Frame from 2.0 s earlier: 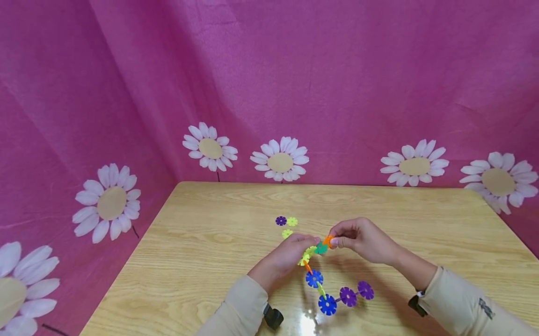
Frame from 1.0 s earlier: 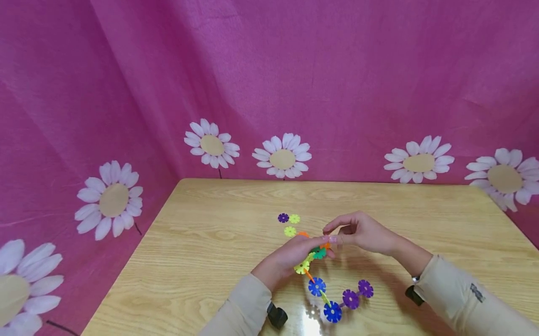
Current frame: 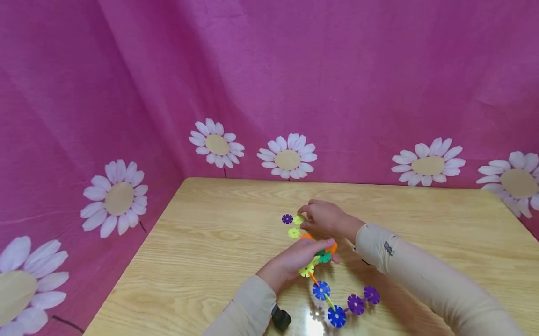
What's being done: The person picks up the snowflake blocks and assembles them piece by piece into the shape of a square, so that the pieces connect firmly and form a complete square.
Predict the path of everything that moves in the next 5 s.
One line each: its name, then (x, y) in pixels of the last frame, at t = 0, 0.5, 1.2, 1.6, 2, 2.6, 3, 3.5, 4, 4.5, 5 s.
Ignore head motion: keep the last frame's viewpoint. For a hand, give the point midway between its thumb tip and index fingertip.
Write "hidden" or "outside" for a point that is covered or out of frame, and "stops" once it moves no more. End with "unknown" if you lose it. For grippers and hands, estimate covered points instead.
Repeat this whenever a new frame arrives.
multicolored snowflake block assembly: (323, 288) (321, 288) (319, 287) (319, 286) (320, 286) (320, 287) (322, 287) (328, 293) (363, 291) (322, 289) (320, 288)
yellow snowflake block: (298, 219) (301, 221) (312, 223) (328, 230) (335, 236) (336, 240) (335, 242) (336, 243) (337, 242) (334, 240) (332, 242)
right hand: (302, 218) (303, 219) (315, 219) (329, 223) (336, 227) (338, 231) (337, 233) stops

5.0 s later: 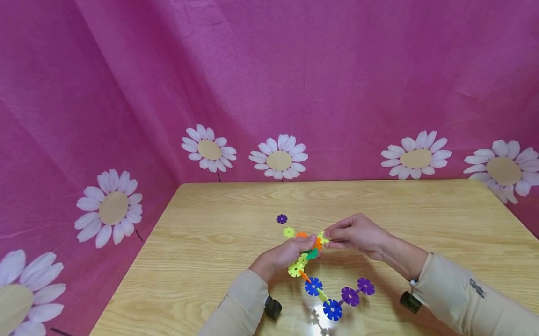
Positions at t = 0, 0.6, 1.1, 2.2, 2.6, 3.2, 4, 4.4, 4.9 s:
purple snowflake block: (281, 218) (281, 218) (281, 218) (281, 218) (281, 218) (280, 217) (300, 216) (319, 226) (321, 235)
left hand: (321, 240) (317, 234) (315, 243) (318, 237) (316, 236) (314, 237) (313, 233) stops
right hand: (327, 232) (325, 231) (323, 234) (318, 225) (305, 218) (282, 216) (302, 214) (322, 225) (326, 237)

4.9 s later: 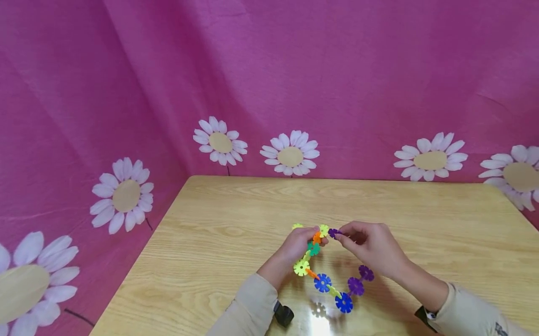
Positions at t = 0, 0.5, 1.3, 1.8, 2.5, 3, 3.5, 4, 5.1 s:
right hand: (337, 235) (339, 236) (339, 240) (338, 239) (331, 229) (331, 233) (325, 227) (318, 232) (347, 231)

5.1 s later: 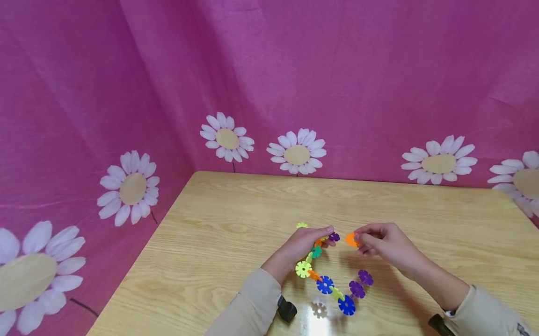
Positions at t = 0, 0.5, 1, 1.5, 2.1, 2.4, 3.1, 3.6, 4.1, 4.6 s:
multicolored snowflake block assembly: (326, 284) (329, 286) (333, 289) (333, 292) (338, 289) (336, 287) (333, 289) (329, 291) (326, 289) (325, 287)
yellow snowflake block: hidden hidden (327, 230) (326, 232) (327, 228) (325, 228) (323, 230) (321, 231) (316, 230) (315, 229)
orange snowflake block: (352, 240) (350, 240) (349, 241) (347, 242) (349, 239) (349, 237) (347, 239) (344, 240) (339, 239) (338, 237)
yellow snowflake block: (302, 226) (302, 226) (302, 226) (302, 226) (302, 226) (302, 226) (302, 226) (308, 228) (328, 226) (344, 231)
left hand: (336, 230) (340, 233) (343, 233) (342, 237) (347, 233) (346, 232) (344, 232) (340, 235) (337, 233) (335, 232)
right hand: (354, 232) (352, 234) (353, 234) (350, 236) (351, 229) (346, 220) (315, 219) (311, 225) (328, 226) (344, 232)

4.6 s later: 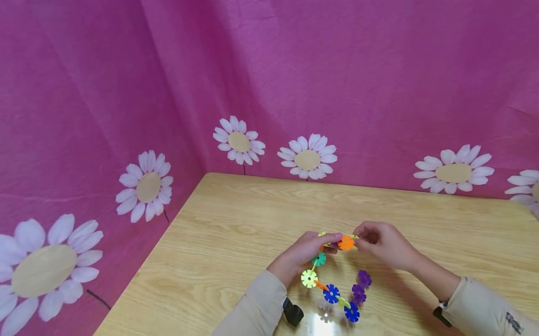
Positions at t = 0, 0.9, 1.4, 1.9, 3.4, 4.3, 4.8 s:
yellow snowflake block: (323, 233) (324, 234) (325, 234) (325, 232) (325, 244) stops
yellow snowflake block: (352, 237) (363, 248) (361, 247) (359, 245) (355, 243) stops
right hand: (353, 238) (364, 246) (363, 248) (361, 247) (366, 262) (368, 240) (365, 240)

